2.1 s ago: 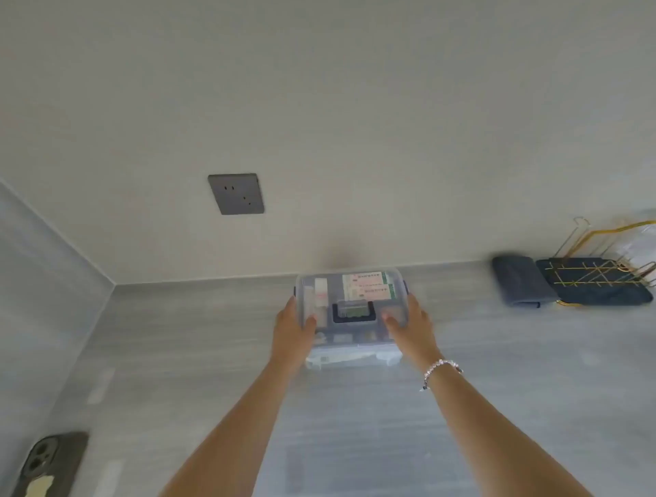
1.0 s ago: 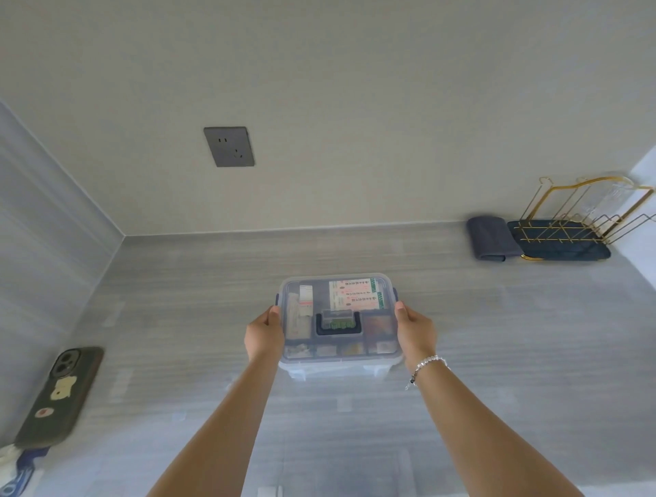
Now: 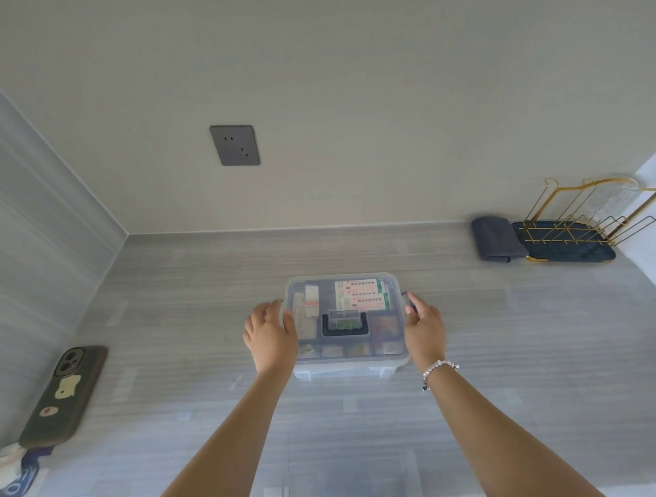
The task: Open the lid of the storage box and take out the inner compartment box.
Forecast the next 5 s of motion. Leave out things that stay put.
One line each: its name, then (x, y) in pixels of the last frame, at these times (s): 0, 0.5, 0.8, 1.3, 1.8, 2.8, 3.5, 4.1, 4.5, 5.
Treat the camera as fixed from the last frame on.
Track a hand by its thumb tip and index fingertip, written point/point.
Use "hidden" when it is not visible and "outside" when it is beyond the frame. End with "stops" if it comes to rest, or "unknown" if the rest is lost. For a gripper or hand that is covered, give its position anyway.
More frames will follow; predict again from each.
clear lid with blue handle: (344, 319) (346, 315) (351, 303) (446, 273) (518, 303) (493, 303) stops
left hand: (284, 311)/(275, 299) (294, 313)/(279, 297) (295, 294)/(294, 277) (408, 261)/(387, 253) (474, 271)/(462, 278) (466, 313)/(454, 324) (373, 310)/(370, 299) (293, 319)/(287, 299) (295, 313)/(290, 312) (288, 318)/(292, 323)
right hand: (411, 305)/(409, 291) (393, 313)/(408, 298) (398, 298)/(416, 282) (496, 271)/(514, 265) (600, 292)/(581, 301) (546, 322)/(550, 321) (420, 311)/(416, 297) (392, 318)/(399, 306) (396, 319)/(396, 322) (397, 316)/(394, 318)

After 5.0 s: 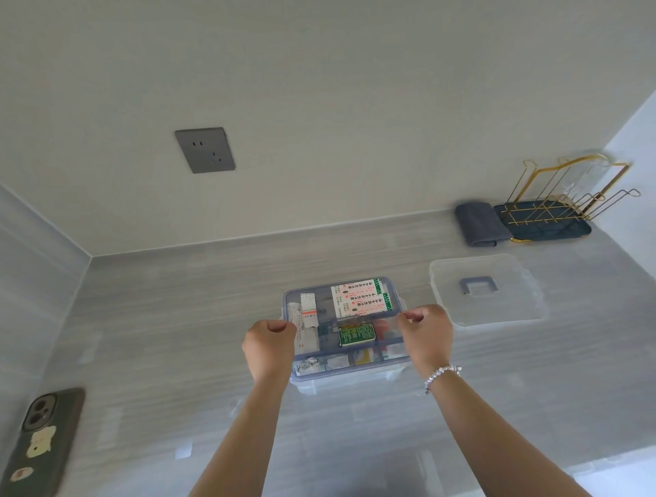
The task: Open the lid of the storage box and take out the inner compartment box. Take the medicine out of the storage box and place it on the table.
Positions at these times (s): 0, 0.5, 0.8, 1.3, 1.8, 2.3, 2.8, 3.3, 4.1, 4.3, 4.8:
blue compartment tray: (344, 327) (349, 324) (396, 318) (515, 359) (505, 380) stops
stack of green and white medicine sachets: hidden hidden hidden (312, 346) (312, 346) (312, 346) (312, 346) (323, 339) (331, 334) (347, 328) (418, 395)
left hand: (287, 334)/(292, 339) (291, 317)/(280, 308) (338, 306)/(324, 292) (463, 346)/(440, 333) (457, 372)/(453, 367) (462, 355)/(472, 360) (376, 331)/(386, 328) (322, 338)/(321, 320) (317, 338)/(314, 318) (341, 329)/(324, 312) (402, 400)/(383, 364)
right hand: (400, 318)/(397, 319) (407, 312)/(407, 311) (458, 310)/(460, 299) (578, 350)/(570, 341) (556, 371)/(548, 360) (543, 355)/(537, 349) (424, 326)/(422, 318) (349, 336)/(353, 334) (333, 331)/(334, 328) (356, 321)/(358, 320) (428, 401)/(417, 376)

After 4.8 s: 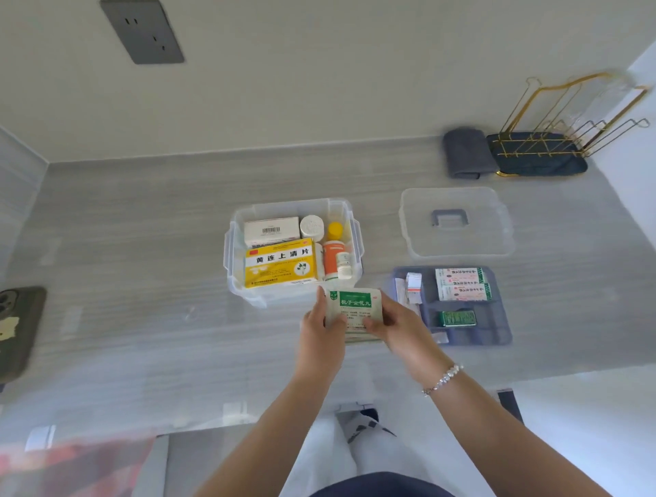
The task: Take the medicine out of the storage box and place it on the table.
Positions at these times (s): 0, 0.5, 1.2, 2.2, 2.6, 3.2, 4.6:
stack of green and white medicine sachets: (354, 312) (352, 325) stops
yellow medicine box: (280, 263) (280, 263) (280, 263) (295, 250) (296, 268) (279, 345) (276, 338)
left hand: (336, 314)/(325, 282) (338, 330)/(340, 317) (310, 285)/(318, 280) (273, 246)/(269, 231) (258, 262)/(247, 238) (250, 342)/(255, 333) (298, 256)/(300, 259)
right hand: (360, 316)/(356, 295) (364, 328)/(374, 307) (352, 286)/(352, 276) (306, 236)/(305, 240) (325, 257)/(319, 253) (302, 335)/(305, 332) (296, 248)/(315, 260)

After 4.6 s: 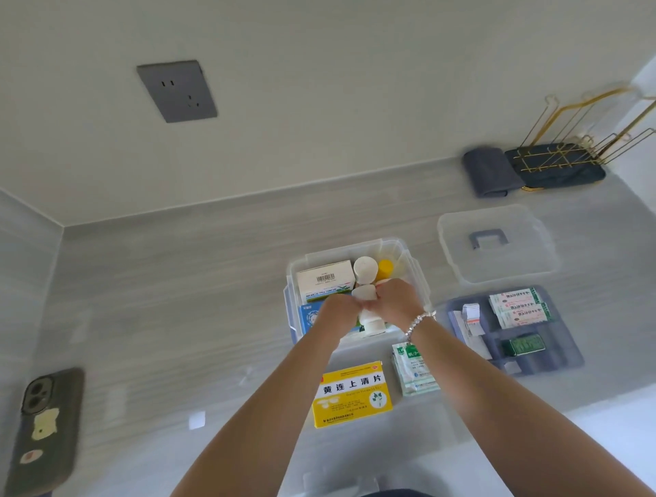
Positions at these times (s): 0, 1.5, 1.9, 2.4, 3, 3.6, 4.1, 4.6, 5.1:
white pill bottle: (368, 306) (255, 399) (274, 392) (266, 394) stops
blue and green medicine box: (316, 316) (316, 316) (316, 316) (316, 316) (343, 310) (335, 308) (367, 296) (342, 324) (233, 334)
left hand: (358, 302)/(364, 305) (258, 391)/(246, 385) (267, 381)/(262, 368) (262, 354)/(271, 340) (342, 298)/(337, 288) (335, 299)/(327, 290) (342, 293)/(328, 272) (317, 335)/(306, 314) (192, 350)/(184, 344)
right hand: (355, 294)/(372, 302) (270, 401)/(269, 386) (277, 389)/(274, 385) (296, 362)/(287, 358) (353, 302)/(360, 313) (344, 306)/(348, 304) (391, 290)/(388, 290) (375, 320)/(365, 307) (257, 334)/(250, 315)

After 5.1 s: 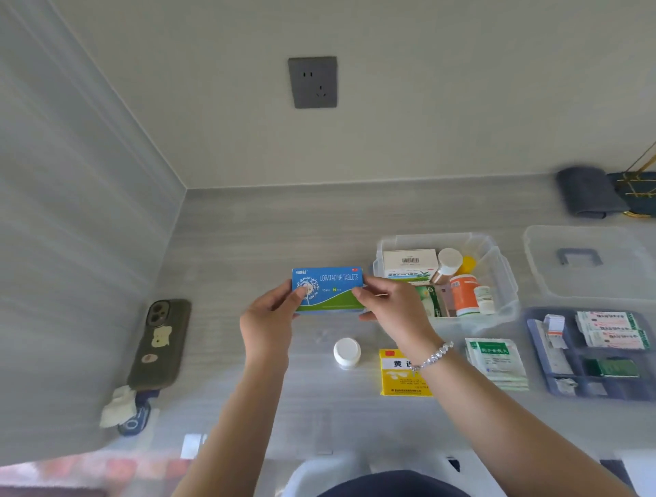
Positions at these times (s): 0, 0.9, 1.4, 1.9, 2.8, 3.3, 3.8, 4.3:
yellow medicine box: (412, 372) (412, 372) (412, 372) (412, 372) (427, 369) (446, 299) (438, 292) (426, 297)
blue and green medicine box: (328, 289) (298, 299) stops
left hand: (301, 289)/(301, 280) (278, 296)/(279, 291) (293, 297)/(286, 291) (367, 353)/(376, 352) (399, 365)/(393, 352) (416, 298)/(409, 286) (424, 280)/(411, 269) (422, 291)/(411, 280)
right hand: (355, 288)/(350, 272) (310, 296)/(313, 301) (316, 295)/(321, 289) (401, 351)/(395, 342) (457, 375)/(466, 350) (474, 305)/(484, 282) (459, 293)/(464, 285) (451, 299)/(449, 300)

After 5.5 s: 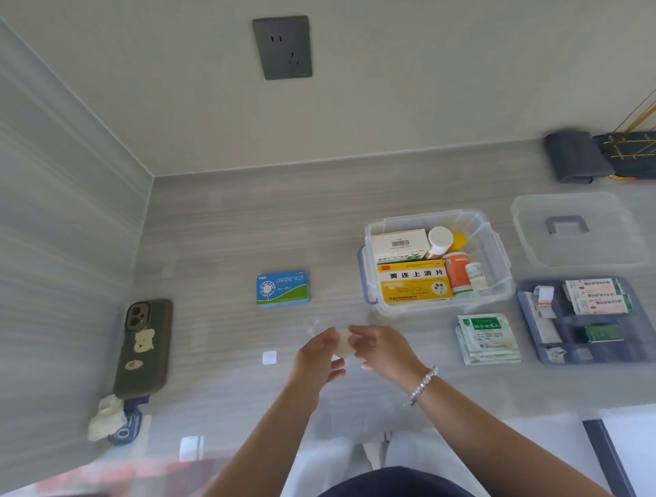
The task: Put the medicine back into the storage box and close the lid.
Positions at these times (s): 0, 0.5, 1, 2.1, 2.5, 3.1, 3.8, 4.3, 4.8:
stack of green and white medicine sachets: (488, 338) (488, 338) (488, 338) (488, 338) (493, 337) (493, 341) (465, 282) (417, 276) (419, 283)
white pill bottle: (343, 343) (355, 303) (455, 264) (456, 274) stops
left hand: (335, 334)/(340, 331) (350, 298)/(350, 286) (454, 266)/(431, 255) (490, 314)/(499, 314) (482, 333)/(469, 333) (482, 342)/(467, 330) (447, 288)/(433, 260) (394, 270)/(383, 242) (396, 261)/(385, 256)
right hand: (352, 337)/(354, 339) (364, 302)/(362, 290) (462, 264)/(465, 259) (514, 321)/(518, 314) (507, 337)/(506, 340) (506, 347)/(511, 341) (481, 290)/(484, 273) (428, 274)/(437, 281) (425, 270)/(437, 279)

